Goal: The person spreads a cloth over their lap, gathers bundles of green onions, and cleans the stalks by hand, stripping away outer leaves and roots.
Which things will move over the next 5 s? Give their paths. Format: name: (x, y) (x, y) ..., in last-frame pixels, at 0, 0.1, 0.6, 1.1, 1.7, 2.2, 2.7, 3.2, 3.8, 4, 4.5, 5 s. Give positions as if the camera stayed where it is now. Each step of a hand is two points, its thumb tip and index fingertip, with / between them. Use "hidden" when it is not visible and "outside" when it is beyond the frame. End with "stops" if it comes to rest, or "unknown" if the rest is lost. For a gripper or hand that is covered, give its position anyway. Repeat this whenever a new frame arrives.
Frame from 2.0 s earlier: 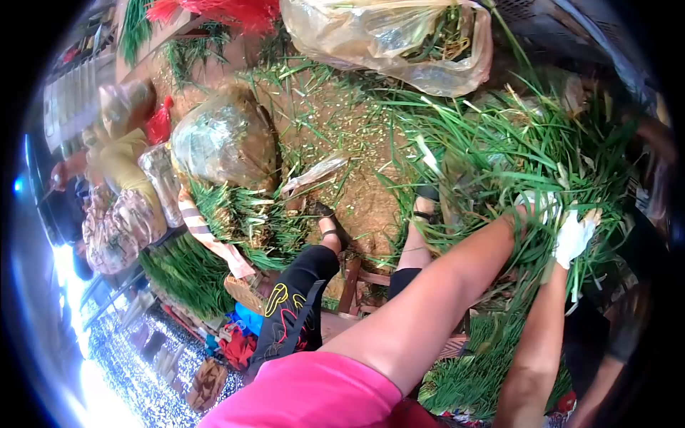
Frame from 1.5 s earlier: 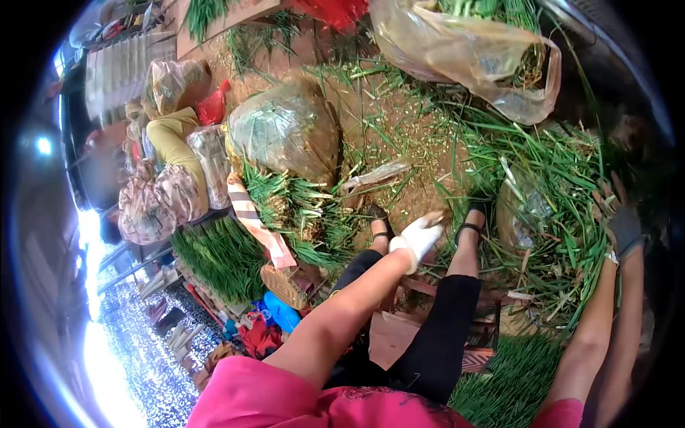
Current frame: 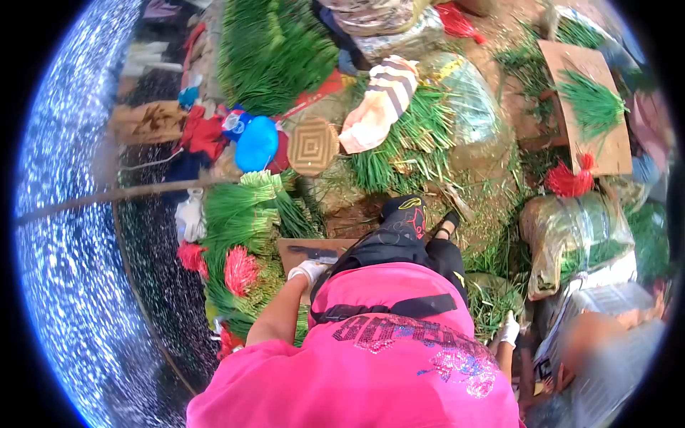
left hand: (326, 266)/(323, 269) (318, 274)/(316, 284) (251, 226)/(274, 222) (235, 204)/(235, 212) (239, 179)/(242, 174) (248, 156)/(255, 153) (245, 136)/(249, 135) (242, 142)/(247, 140) (261, 150)/(266, 148) (294, 162)/(298, 158) (350, 144)/(354, 145) (356, 96)/(357, 97)
right hand: (509, 310)/(504, 319) (512, 302)/(508, 316) (528, 263)/(523, 264) (439, 273)/(434, 263) (391, 278)/(388, 269) (364, 282)/(362, 271) (303, 286)/(309, 275) (277, 284)/(281, 276) (319, 273)/(322, 268) (353, 270)/(358, 268) (319, 270)/(325, 270) (301, 204)/(310, 205)

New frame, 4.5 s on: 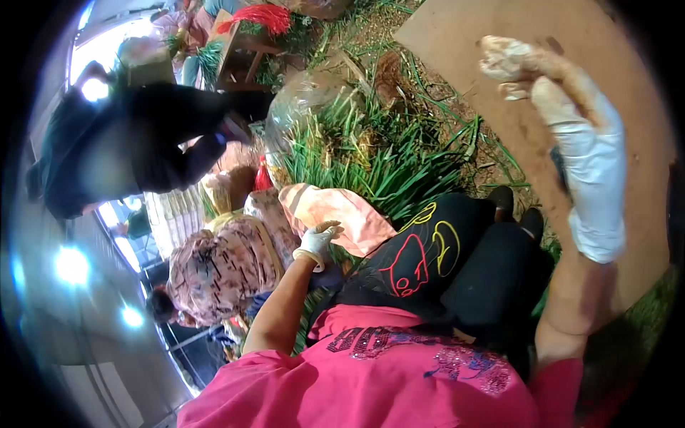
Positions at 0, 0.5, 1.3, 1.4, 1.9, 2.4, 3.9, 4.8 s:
orange striped towel: (340, 214) (340, 214) (312, 202) (319, 198) (302, 146) (386, 217) (374, 218) (381, 229)
left hand: (334, 228)/(339, 222) (331, 249)/(335, 248) (273, 242)/(279, 233) (269, 238)/(278, 224) (217, 214)/(215, 204) (313, 298)/(319, 296) (346, 252)/(346, 228) (308, 223)/(314, 211)
right hand: (538, 82)/(511, 59) (375, 290)/(391, 266) (286, 256)/(289, 239) (289, 244)/(289, 232) (207, 199)/(203, 180) (416, 346)/(418, 338) (361, 248)/(358, 227) outside

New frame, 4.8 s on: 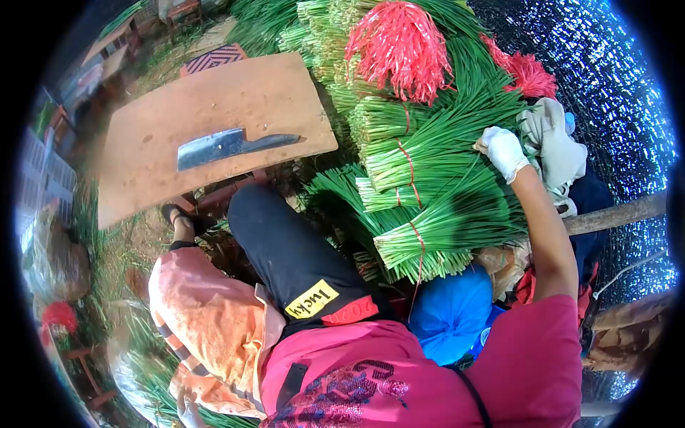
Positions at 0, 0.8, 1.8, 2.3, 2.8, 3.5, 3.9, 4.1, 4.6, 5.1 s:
orange striped towel: (212, 326) (212, 326) (212, 326) (212, 326) (212, 326) (234, 343) (258, 309) (245, 338) stops
left hand: (190, 398)/(184, 388) (194, 401)/(190, 392) outside (262, 396)/(261, 389) (265, 408)/(265, 401) (220, 382)/(213, 376) (240, 315)/(240, 309) (190, 357)/(179, 351) (169, 386)/(159, 396) (165, 367)/(153, 381)
right hand: (478, 148)/(484, 143) (481, 150)/(480, 141) (153, 322)/(131, 314) (318, 193)/(308, 185) (319, 151)/(320, 144) (295, 215)/(286, 213) (229, 184)/(219, 176) (205, 224)/(193, 221) (209, 235)/(204, 234) (193, 244)/(189, 244)

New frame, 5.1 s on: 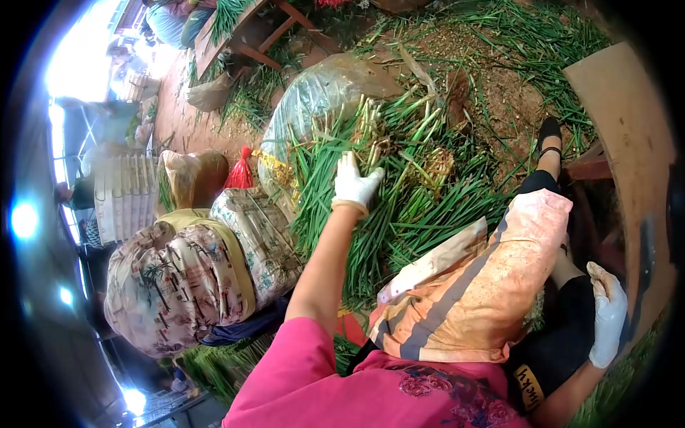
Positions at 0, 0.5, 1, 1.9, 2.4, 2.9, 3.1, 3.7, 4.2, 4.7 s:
bunch of green onions: (423, 203) (423, 203) (423, 203) (397, 220) (384, 230) (418, 225) (448, 217) (632, 203) hidden (661, 200)
left hand: (383, 171)/(347, 149) (383, 185)/(354, 148) (342, 191)/(319, 180) (352, 150)/(360, 142) (369, 175)/(389, 163) (374, 230)/(387, 218) (376, 241)/(380, 230) (367, 249)/(371, 237) (640, 193)/(627, 174) (643, 171)/(632, 150)
right hand: (598, 284)/(595, 269) (590, 270)/(587, 254) (411, 203)/(416, 182) (400, 181)/(405, 179) (372, 200)/(390, 180) (445, 182)/(445, 168) (603, 180)/(590, 151) unknown

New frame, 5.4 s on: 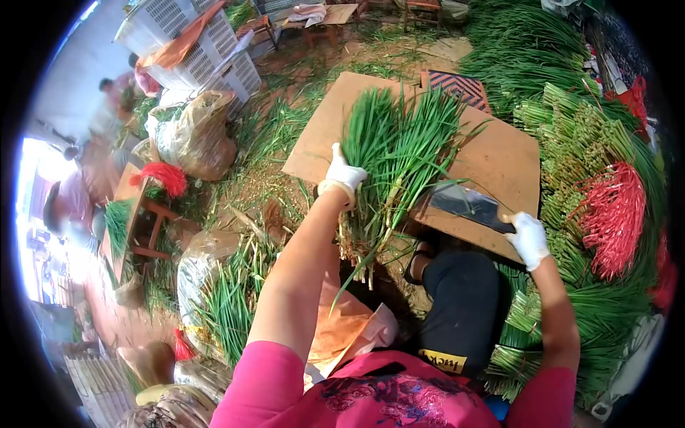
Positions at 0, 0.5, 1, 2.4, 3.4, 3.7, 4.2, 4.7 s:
bunch of green onions: (391, 171) (387, 158) (365, 167) (385, 92) (409, 127) (499, 140) (476, 146) (509, 204)
black-handled cleaver: (469, 207) (497, 219) stops
left hand: (362, 173)/(338, 145) (353, 124)/(344, 125) (360, 133)/(361, 125) (273, 94)/(273, 64) (378, 234)/(368, 214) (376, 285)/(366, 245) (404, 268)/(405, 268) (378, 250)/(382, 248)
right hand: (508, 238)/(509, 221) (455, 122)/(460, 140) (350, 118)/(347, 121) (348, 6)/(362, 6) unknown

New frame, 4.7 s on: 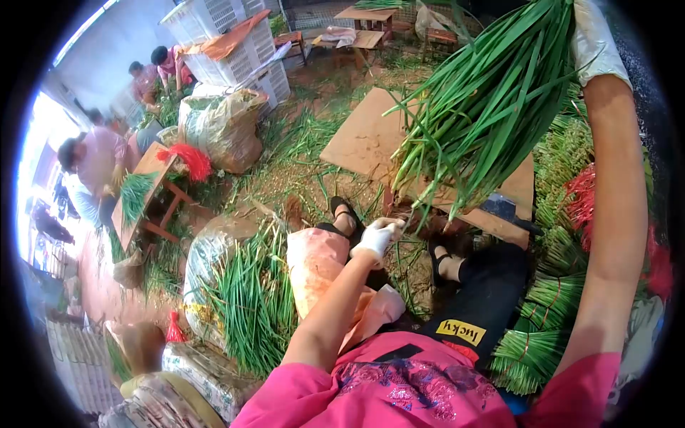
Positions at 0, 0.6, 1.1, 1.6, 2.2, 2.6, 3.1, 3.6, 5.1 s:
bunch of green onions: (492, 102) (487, 102) (482, 111) (466, 134) (463, 144) (459, 152) (479, 153) (466, 111) (293, 287)
left hand: (400, 224)/(402, 224) (361, 225)/(363, 210) (360, 228)/(361, 223) (333, 166)/(339, 164) (395, 207)/(407, 204) (394, 217)/(392, 209) (311, 195)/(301, 175) (362, 219)/(358, 183) (223, 278)/(227, 277)
right hand: outside outside outside (533, 4)/(526, 6) (532, 3)/(522, 6) (513, 25)/(493, 15) (508, 47)/(501, 48) (465, 52)/(460, 50) (440, 231)/(437, 237)

